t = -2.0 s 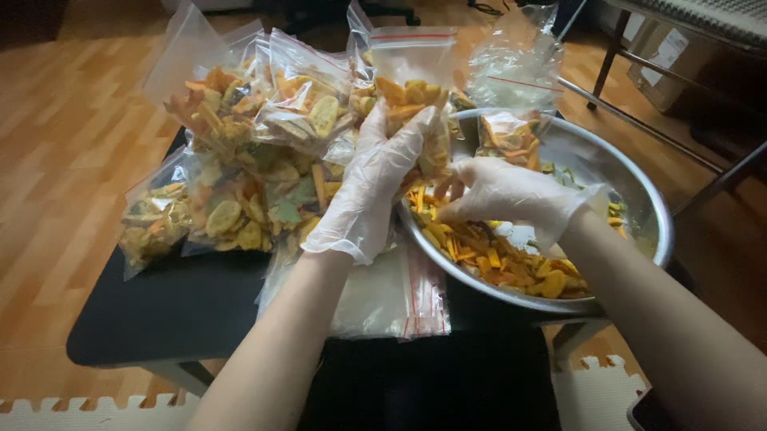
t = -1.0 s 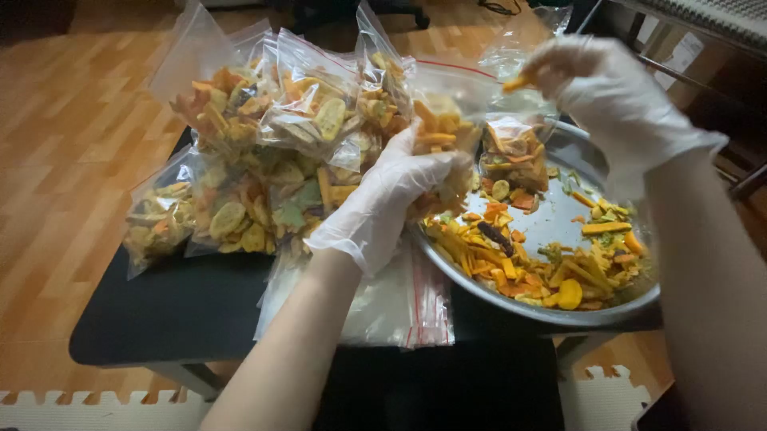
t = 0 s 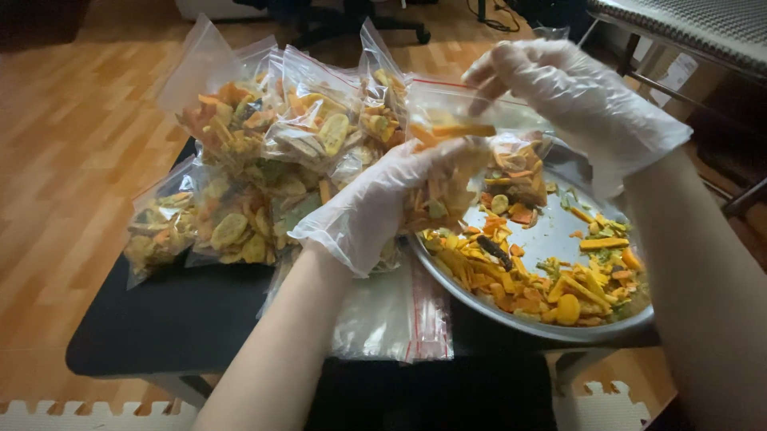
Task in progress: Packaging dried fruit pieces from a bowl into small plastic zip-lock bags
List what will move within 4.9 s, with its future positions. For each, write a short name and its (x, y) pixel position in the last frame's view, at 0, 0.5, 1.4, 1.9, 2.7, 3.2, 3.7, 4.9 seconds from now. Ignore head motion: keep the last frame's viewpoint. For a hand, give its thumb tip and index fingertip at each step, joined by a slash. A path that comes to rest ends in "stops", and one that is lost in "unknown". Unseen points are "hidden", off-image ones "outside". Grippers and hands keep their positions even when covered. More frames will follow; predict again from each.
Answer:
zip-lock bag of orange dried fruit sticks: (448, 158) (422, 143) (440, 153) (469, 183) (456, 163) (461, 166) (495, 153) (481, 166)
left hand: (466, 144)/(481, 149) (418, 109)/(459, 122) (437, 99)/(458, 125) (388, 141)/(408, 143) (474, 146)/(476, 129) (483, 186)/(484, 160) (500, 177)/(493, 163) (456, 110)/(453, 113)
right hand: (499, 43)/(473, 85) (462, 197)/(462, 187) (449, 230)/(460, 222) (512, 101)/(502, 86) (483, 114)/(473, 130) (476, 155)/(475, 147) (497, 122)/(506, 120) (510, 118)/(514, 117)

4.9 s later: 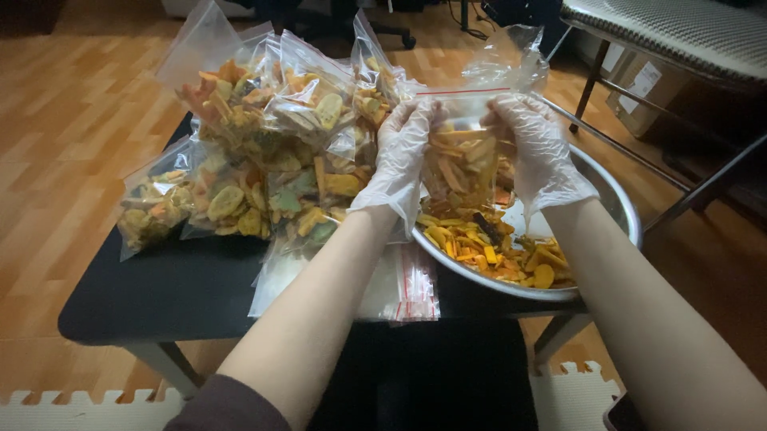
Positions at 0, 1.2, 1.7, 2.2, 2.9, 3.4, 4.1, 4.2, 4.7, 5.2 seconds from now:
left hand: (440, 98)/(437, 101) (431, 101)/(425, 102) (436, 102)/(429, 103) (443, 104)/(436, 104) (452, 109)/(444, 107) (439, 106)/(436, 108) (465, 104)/(457, 104) (456, 100)/(450, 105) (459, 103)/(451, 107) (464, 110)/(457, 107)
right hand: (488, 103)/(491, 102) (495, 101)/(498, 101) (496, 107)/(500, 104) (492, 108)/(498, 106) (481, 109)/(488, 106) (478, 106)/(484, 103) (460, 109)/(469, 109) (460, 108)/(469, 109) (459, 106)/(471, 105) (463, 111)/(473, 110)

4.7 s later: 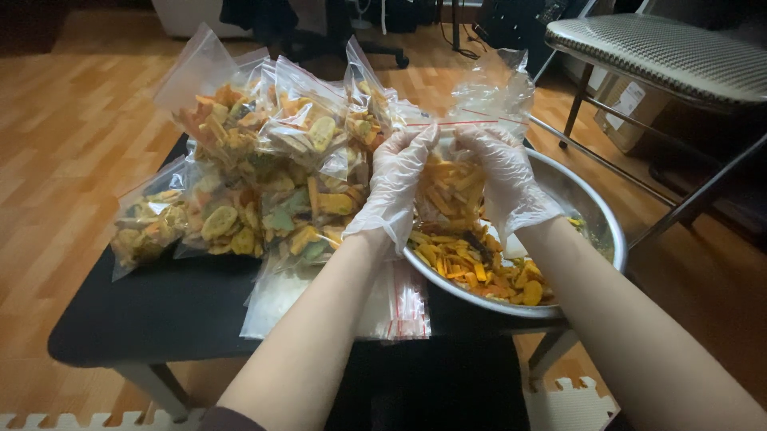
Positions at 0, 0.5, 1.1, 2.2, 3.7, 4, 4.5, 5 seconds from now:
zip-lock bag of orange dried fruit sticks: (451, 180) (450, 180) (451, 178) (450, 179) (449, 176) (452, 177) (448, 179) (444, 149)
left hand: (449, 124)/(441, 127) (453, 131)/(446, 127) (454, 128)/(446, 127) (458, 125)/(448, 126) (447, 124)/(441, 128) (446, 124)/(442, 125) (422, 128)/(418, 141) (430, 108)/(437, 102)
right hand: (447, 127)/(459, 126) (452, 132)/(461, 130) (454, 132)/(463, 131) (462, 130)/(467, 130) (474, 124)/(471, 130) (468, 128)/(469, 131) (474, 121)/(468, 128) (541, 116)/(517, 121)

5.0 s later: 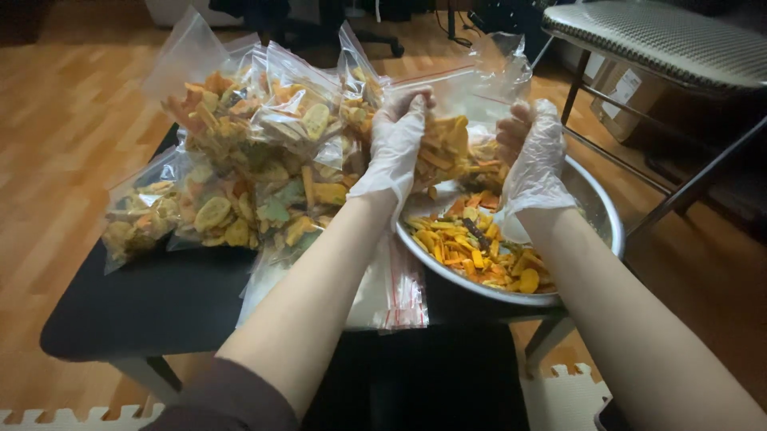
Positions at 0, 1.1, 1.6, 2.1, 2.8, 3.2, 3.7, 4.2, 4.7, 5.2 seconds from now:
zip-lock bag of orange dried fruit sticks: (439, 134) (473, 106) (405, 141) stops
heap of loose dried fruit pieces: (482, 253) (482, 253) (501, 251) (496, 245) (501, 247) (494, 251) (485, 249) stops
left hand: (424, 92)/(431, 85) (449, 195)/(436, 181) (505, 201)/(491, 196) (494, 184)/(499, 188) (482, 221)/(473, 211) (462, 243)/(460, 202) (464, 222)/(475, 205) (446, 174)/(451, 160) (319, 347)/(301, 300) (327, 318)/(324, 289)
right hand: (537, 99)/(512, 105) (439, 146)/(461, 121) (429, 175)/(422, 150) (526, 213)/(508, 212) (529, 175)/(517, 171) (517, 230)/(508, 243) (482, 197)/(474, 194) (460, 164)/(456, 174) (461, 145)/(455, 173) (458, 157)/(452, 176)

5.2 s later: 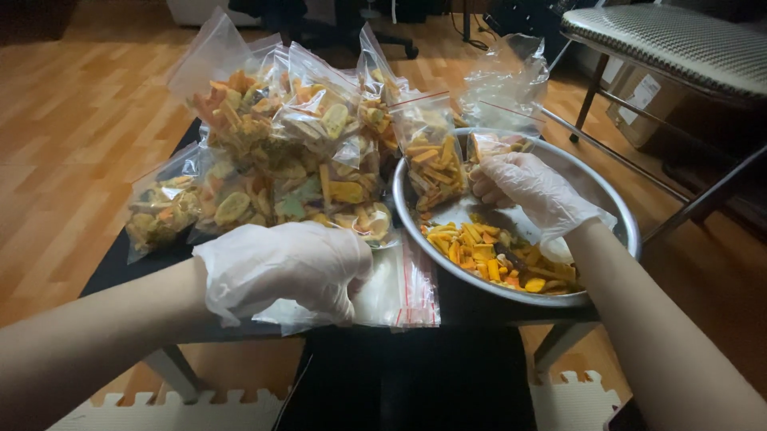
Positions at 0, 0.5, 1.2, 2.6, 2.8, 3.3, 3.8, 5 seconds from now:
empty clear zip-lock bag: (378, 287) (391, 289) (400, 283) (332, 248) (331, 240) (317, 208) (329, 307) (341, 311)
stack of empty zip-lock bags: (378, 295) (378, 295) (378, 295) (378, 295) (378, 295) (378, 295) (378, 295) (366, 331)
left hand: (346, 319)/(342, 291) (376, 332)/(352, 301) (404, 323)/(400, 290) (376, 232)/(376, 230) (368, 208)/(355, 224) (330, 155)/(333, 167) (314, 245)/(315, 251) (442, 295)/(384, 285)

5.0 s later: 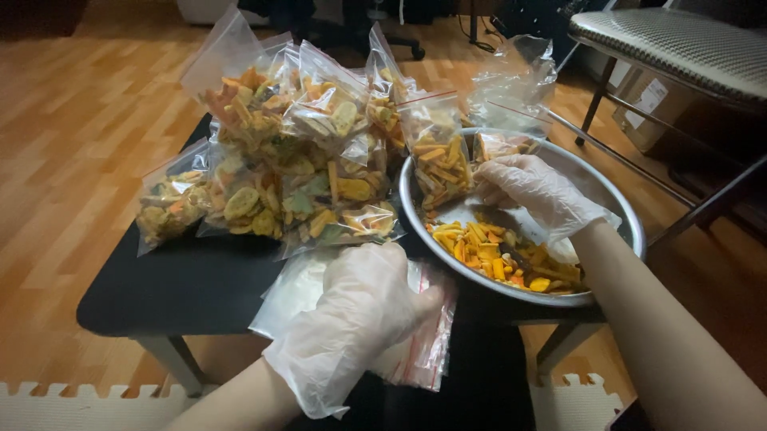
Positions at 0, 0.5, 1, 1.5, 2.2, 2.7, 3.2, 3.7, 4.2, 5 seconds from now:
empty clear zip-lock bag: (348, 305) (349, 305) (357, 299) (344, 286) (481, 105) (491, 154) (490, 158) (487, 170) (495, 166) (496, 162)
stack of empty zip-lock bags: (372, 326) (383, 327) (392, 321) stops
left hand: (449, 291)/(391, 281) (412, 281)/(392, 281) (395, 265)/(387, 264) (366, 233)/(374, 240) (514, 107)/(509, 118) (507, 128)/(506, 127) (512, 132)/(506, 132) (506, 133)/(503, 136) (510, 141)/(506, 146) (496, 143)/(494, 150)
right hand: (478, 170)/(473, 183) (476, 171)/(473, 185) (476, 169)/(472, 184) (476, 169)/(474, 184) (512, 123)/(512, 128) (499, 124)/(508, 128) (497, 127)/(505, 130) (484, 142)/(494, 130) (493, 131)/(500, 136) (507, 137)/(506, 140)

